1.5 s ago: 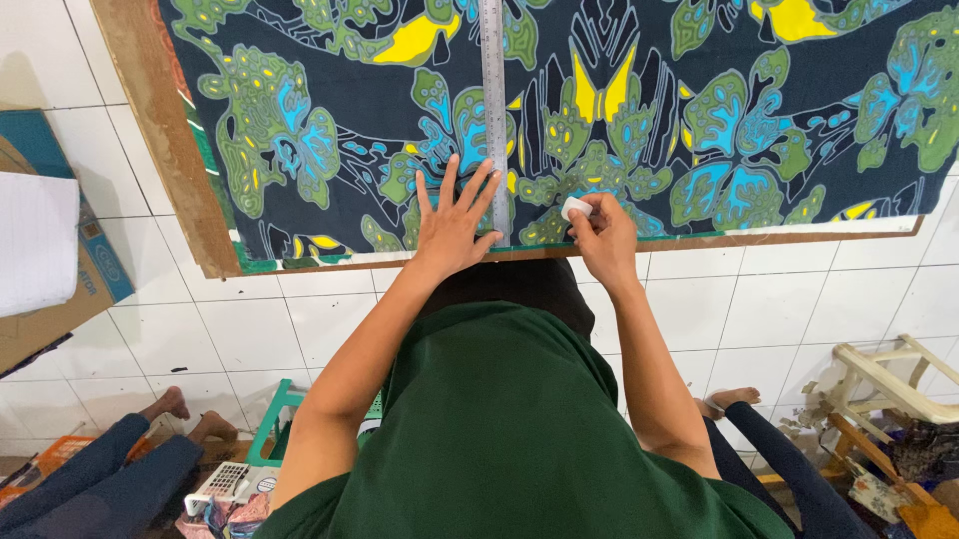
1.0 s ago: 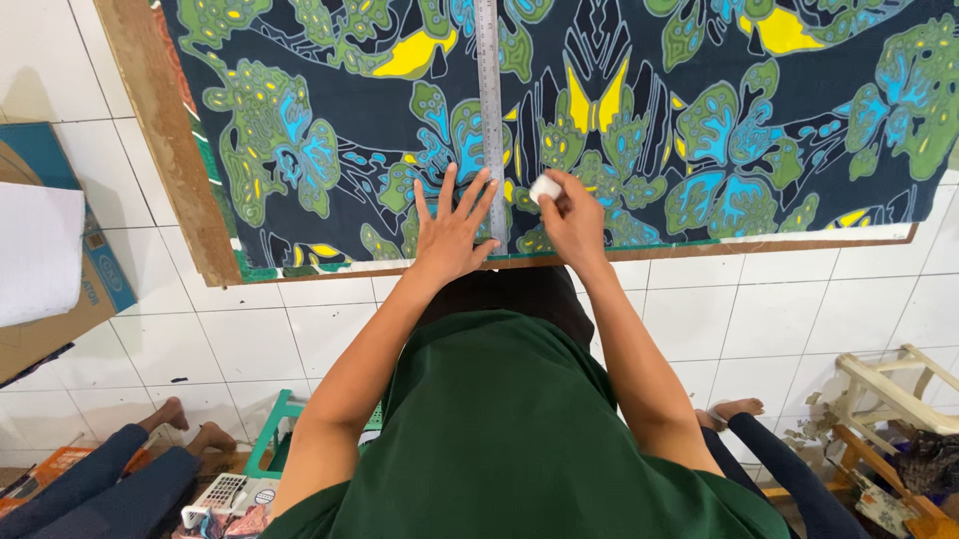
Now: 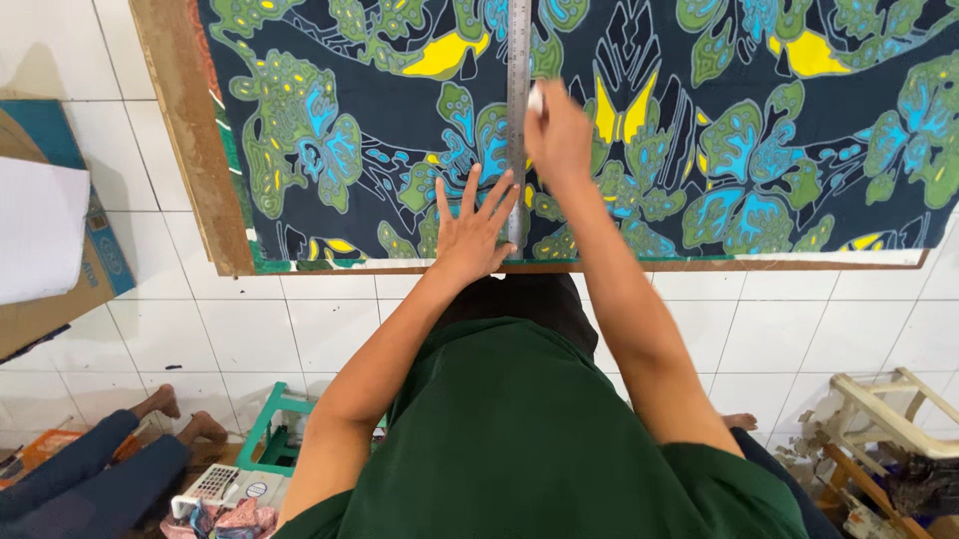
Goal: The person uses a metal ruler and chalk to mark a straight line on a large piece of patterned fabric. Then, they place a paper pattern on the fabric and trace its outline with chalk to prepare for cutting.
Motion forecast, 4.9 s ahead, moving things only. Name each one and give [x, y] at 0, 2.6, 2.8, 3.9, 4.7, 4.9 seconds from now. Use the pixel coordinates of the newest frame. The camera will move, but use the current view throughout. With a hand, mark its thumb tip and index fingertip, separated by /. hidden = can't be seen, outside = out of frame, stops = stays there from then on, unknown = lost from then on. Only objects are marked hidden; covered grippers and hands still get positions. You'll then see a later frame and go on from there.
long metal ruler: [517, 114] outside outside [538, 31] outside outside
white tailor's chalk: [535, 99] outside [553, 90] hidden hidden hidden
left hand: [511, 249]/[515, 187] outside outside [508, 227]/[514, 197] [664, 256]/[671, 214] [711, 249]/[713, 198]
right hand: [533, 110]/[537, 94] outside [553, 103]/[553, 80] [515, 203]/[523, 208] [685, 174]/[714, 168] [726, 156]/[756, 149]

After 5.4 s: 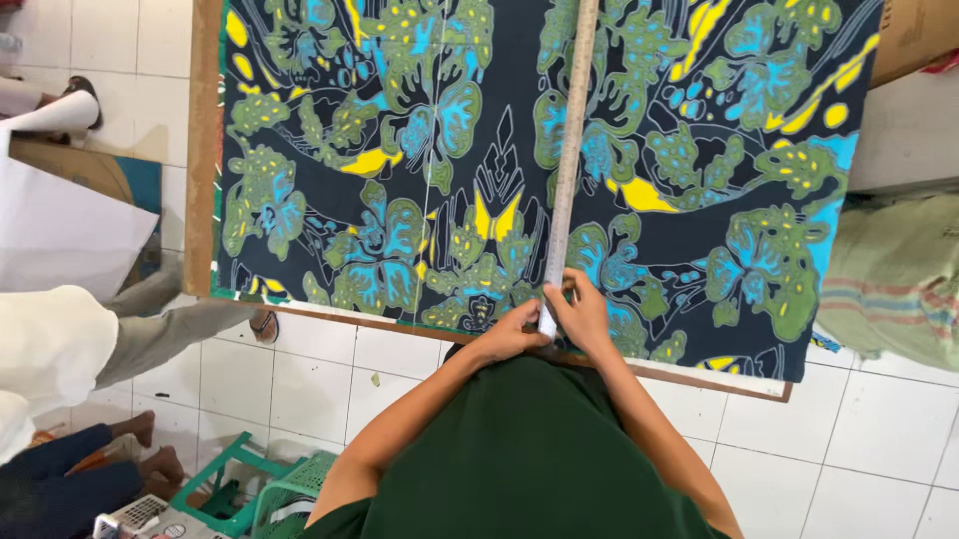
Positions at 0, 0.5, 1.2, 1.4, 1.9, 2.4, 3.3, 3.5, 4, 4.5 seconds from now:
long metal ruler: [569, 165] [563, 168] [559, 169] [564, 169] [565, 166] [564, 161] [566, 155] [564, 154] stops
left hand: [547, 338]/[552, 319] [539, 325]/[543, 296] [539, 318]/[545, 299] [540, 317]/[547, 298] [540, 316]/[541, 262] [536, 321]/[536, 267] stops
right hand: [549, 289]/[560, 274] [540, 350]/[553, 309] [542, 351]/[560, 298] [545, 348]/[564, 297] [542, 346]/[561, 295] [537, 350]/[556, 297] stops

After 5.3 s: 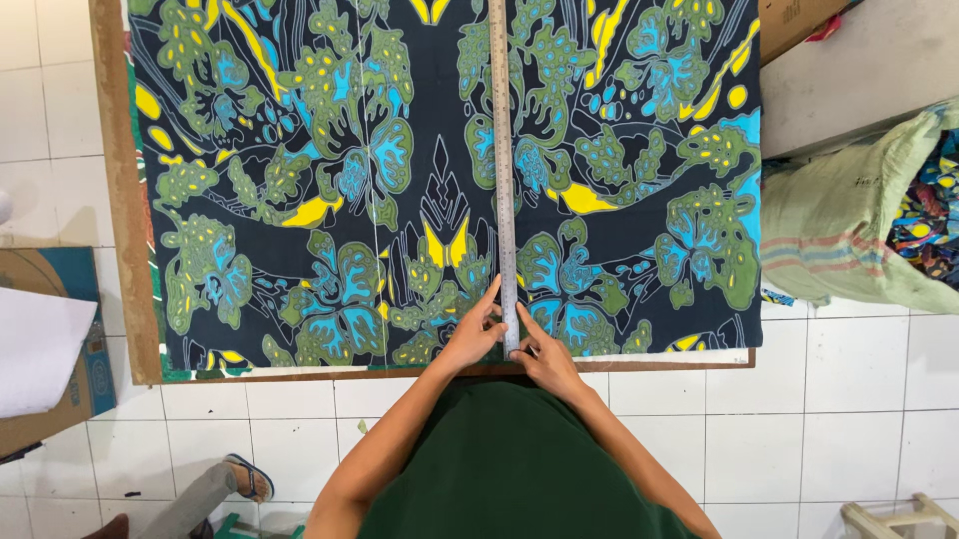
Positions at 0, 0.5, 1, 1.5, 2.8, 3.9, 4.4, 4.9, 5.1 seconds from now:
long metal ruler: [505, 175] [504, 179] [502, 180] [504, 183] [506, 201] [508, 243] [510, 245] [502, 251] [504, 251]
right hand: [513, 357]/[521, 302] [512, 359]/[520, 303] [511, 358]/[521, 304] [513, 359]/[521, 306] [513, 362]/[520, 316] [544, 348]/[560, 301] stops

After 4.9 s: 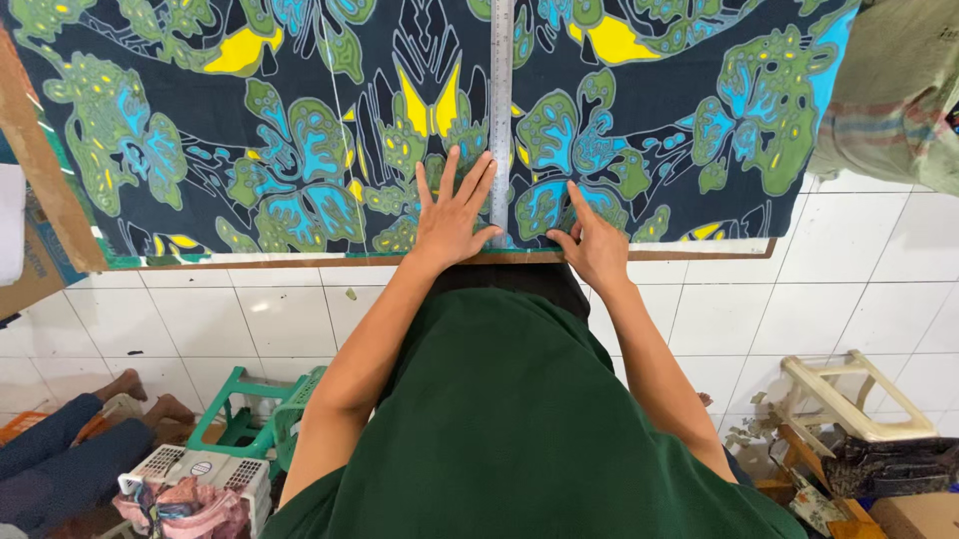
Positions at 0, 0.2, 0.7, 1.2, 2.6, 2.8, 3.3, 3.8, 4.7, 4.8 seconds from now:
long metal ruler: [501, 117] [503, 116] [506, 115] [506, 117] [502, 127] [506, 126] [507, 113] [504, 86] [506, 65] [506, 69]
left hand: [499, 234]/[493, 163] [501, 235]/[494, 162] [506, 234]/[498, 162] [503, 235]/[499, 164] [498, 235]/[498, 174] [501, 235]/[501, 174] [503, 235]/[502, 174] [500, 243]/[505, 176] stops
right hand: [548, 237]/[573, 182] [547, 238]/[572, 182] [545, 238]/[569, 182] [549, 236]/[570, 183] [554, 235]/[572, 185] [551, 235]/[568, 184] [546, 235]/[561, 184] [511, 247]/[515, 193] stops

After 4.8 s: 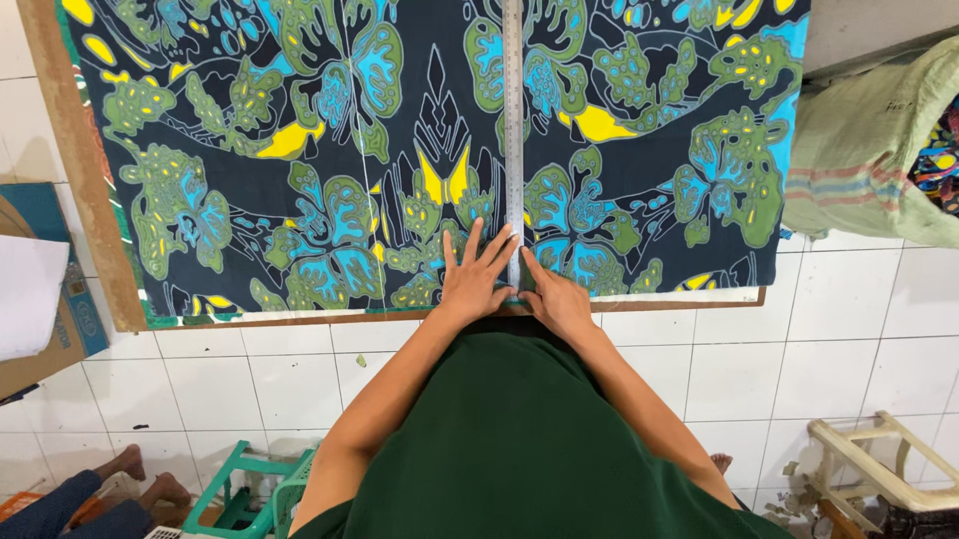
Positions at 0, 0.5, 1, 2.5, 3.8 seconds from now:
long metal ruler: [514, 147] [514, 141] [514, 144] [514, 132] [514, 122]
white tailor's chalk: hidden hidden [570, 268] [558, 269] [534, 246]
right hand: [523, 299]/[525, 248] [523, 295]/[529, 251] [561, 271]/[564, 258] [552, 274]/[551, 253] [524, 252]/[526, 234]

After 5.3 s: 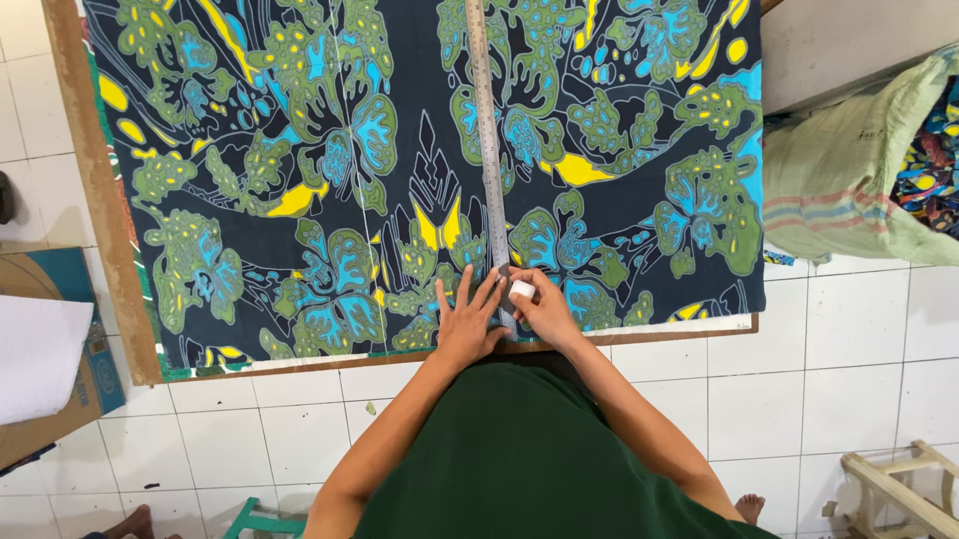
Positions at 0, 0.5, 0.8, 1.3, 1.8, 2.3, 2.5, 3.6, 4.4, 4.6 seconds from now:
long metal ruler: [491, 165] [490, 166] [493, 170] [494, 170] [496, 173] [498, 181] stops

